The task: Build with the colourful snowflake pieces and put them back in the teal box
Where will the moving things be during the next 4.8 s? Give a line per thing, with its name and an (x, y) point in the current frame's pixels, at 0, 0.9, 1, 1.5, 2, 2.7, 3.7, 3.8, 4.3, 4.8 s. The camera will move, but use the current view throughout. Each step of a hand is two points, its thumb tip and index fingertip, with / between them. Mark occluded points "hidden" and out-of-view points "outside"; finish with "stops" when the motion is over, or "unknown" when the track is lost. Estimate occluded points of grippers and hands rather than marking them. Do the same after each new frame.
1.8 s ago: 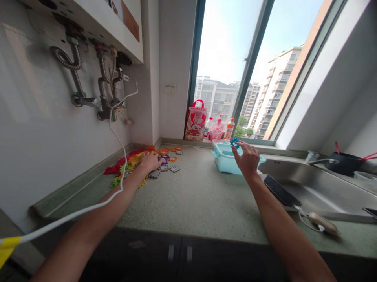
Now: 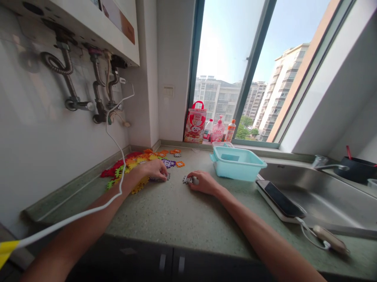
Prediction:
grey snowflake piece: (188, 180) (182, 178) (183, 178) (181, 183) (185, 172) (213, 153) hidden hidden hidden hidden
grey snowflake piece: (167, 176) (175, 180) (175, 180) (176, 183) (183, 179) (213, 155) hidden hidden hidden hidden
grey snowflake piece: hidden hidden hidden hidden hidden (158, 167) (172, 175) (173, 177) (182, 180) (178, 180)
left hand: (166, 180)/(167, 177) (171, 174)/(176, 172) (171, 175)/(176, 172) (175, 178)/(177, 172) (176, 180)/(178, 175) (158, 172)/(159, 165) (174, 183)/(177, 174) (175, 185)/(178, 176) (179, 185)/(181, 177) (174, 170)/(176, 171)
right hand: (192, 185)/(187, 179) (187, 183)/(180, 175) (187, 182)/(180, 174) (181, 190)/(178, 185) (188, 178)/(185, 173) (213, 159)/(210, 153) (188, 180)/(183, 177) (191, 178)/(187, 173) (190, 186)/(187, 181) (184, 182)/(184, 176)

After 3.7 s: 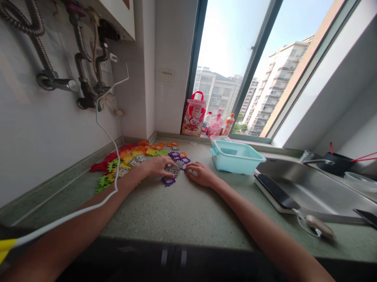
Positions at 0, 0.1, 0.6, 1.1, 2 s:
grey snowflake piece: (171, 169) (172, 172) (182, 175) (179, 174) (179, 176)
left hand: (174, 177)/(177, 168) (175, 179)/(177, 170) (179, 180)/(181, 171) (173, 164)/(175, 165) (142, 160)/(140, 155)
right hand: (188, 175)/(183, 171) (191, 172)/(187, 167) (190, 181)/(187, 175) (185, 177)/(184, 170) (187, 183)/(186, 178)

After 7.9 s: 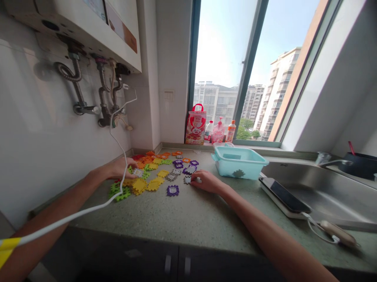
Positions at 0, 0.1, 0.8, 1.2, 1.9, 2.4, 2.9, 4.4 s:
grey snowflake piece: (188, 180) (189, 179) (188, 170) (187, 171) (189, 174) (230, 148) hidden hidden
grey snowflake piece: (137, 172) (144, 167) (173, 174) (174, 175) (177, 176) (178, 177) (184, 182) (183, 176)
grey snowflake piece: (171, 177) (171, 177) (171, 177) (176, 173) (178, 175) (179, 177) (184, 180) (182, 180)
left hand: (137, 177)/(137, 170) (146, 171)/(143, 166) (175, 180)/(168, 173) (175, 180)/(172, 174) (176, 182)/(177, 175) stops
right hand: (192, 183)/(192, 183) (193, 182)/(192, 181) (195, 168)/(194, 167) (191, 175)/(191, 172) (191, 180)/(189, 175) (226, 152)/(229, 148) (195, 175)/(192, 173) (187, 180)/(186, 175)

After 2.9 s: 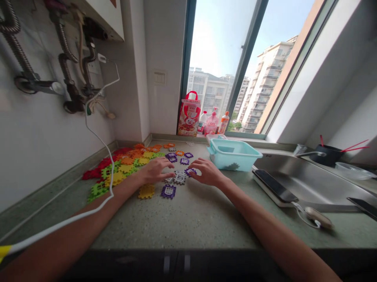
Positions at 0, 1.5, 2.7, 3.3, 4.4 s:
grey snowflake piece: (180, 179) (178, 172) (237, 140) hidden hidden
grey snowflake piece: (180, 176) (178, 177) (238, 141) hidden hidden
grey snowflake piece: (172, 149) (172, 149) (172, 149) (216, 141) hidden
purple snowflake piece: (190, 172) (190, 172) (190, 172) (190, 172) (198, 167)
left hand: (174, 178)/(174, 171) (172, 178)/(173, 173) (169, 154)/(167, 153) (219, 144)/(214, 138) (152, 164)/(150, 167)
right hand: (192, 172)/(188, 169) (183, 177)/(181, 171) (237, 143)/(239, 138) (231, 149)/(231, 155) (197, 168)/(192, 168)

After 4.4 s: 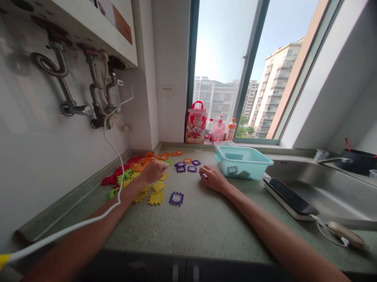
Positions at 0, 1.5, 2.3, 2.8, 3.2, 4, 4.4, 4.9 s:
purple snowflake piece: (176, 199) hidden (179, 187) (176, 194) stops
purple snowflake piece: (203, 174) (207, 175) (194, 184) (204, 166) (242, 150) hidden hidden hidden
purple snowflake piece: (196, 163) (197, 163) (182, 177) (181, 175) (181, 175) (195, 180) (197, 175) (190, 181)
purple snowflake piece: (192, 168) hidden (180, 181) (178, 181) (179, 181) (183, 186) (185, 181) (189, 182)
purple snowflake piece: (180, 167) hidden hidden hidden (174, 181) (175, 185) (177, 181) (173, 184)
left hand: (162, 171)/(160, 174) (199, 167)/(197, 163) (184, 191)/(188, 171) (179, 180)/(182, 174) (179, 186)/(182, 177) (182, 191)/(182, 183) (184, 185)/(180, 181) (179, 177)/(176, 178)
right hand: (204, 175)/(200, 175) (209, 179)/(211, 176) (199, 189)/(194, 182) (207, 173)/(204, 168) (240, 153)/(242, 150) (199, 185)/(196, 182) (200, 180)/(198, 175) (192, 186)/(190, 182)

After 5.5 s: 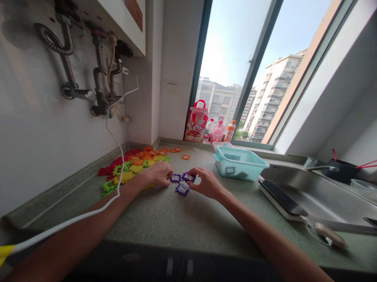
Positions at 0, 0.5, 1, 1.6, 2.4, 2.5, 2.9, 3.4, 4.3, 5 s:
purple snowflake piece: (182, 189) (186, 185) (191, 189) (193, 190) (232, 153) (241, 152) hidden hidden hidden hidden
purple snowflake piece: (188, 177) (195, 183) (188, 178) (196, 183) (229, 151) (239, 150) hidden hidden hidden hidden
purple snowflake piece: (187, 179) (194, 184) (188, 181) (195, 185) (230, 152) (239, 151) hidden hidden hidden hidden
purple snowflake piece: (175, 178) (175, 177) (182, 180) (194, 187) (229, 153) (239, 152) hidden hidden hidden hidden
left hand: (167, 181)/(168, 181) (168, 177)/(167, 176) (177, 182)/(175, 176) (167, 170)/(168, 168) (168, 172)/(169, 171) (168, 172)/(169, 171) (168, 172)/(169, 172) (170, 171)/(171, 167) (168, 168)/(162, 161) (132, 168)/(136, 164)
right hand: (189, 183)/(188, 177) (197, 189)/(193, 182) (189, 183)/(185, 177) (195, 188)/(195, 183) (227, 157)/(229, 153) (236, 154)/(239, 151) (236, 152)/(237, 153) (195, 181)/(192, 171) (195, 181)/(193, 174) (197, 172)/(195, 169)

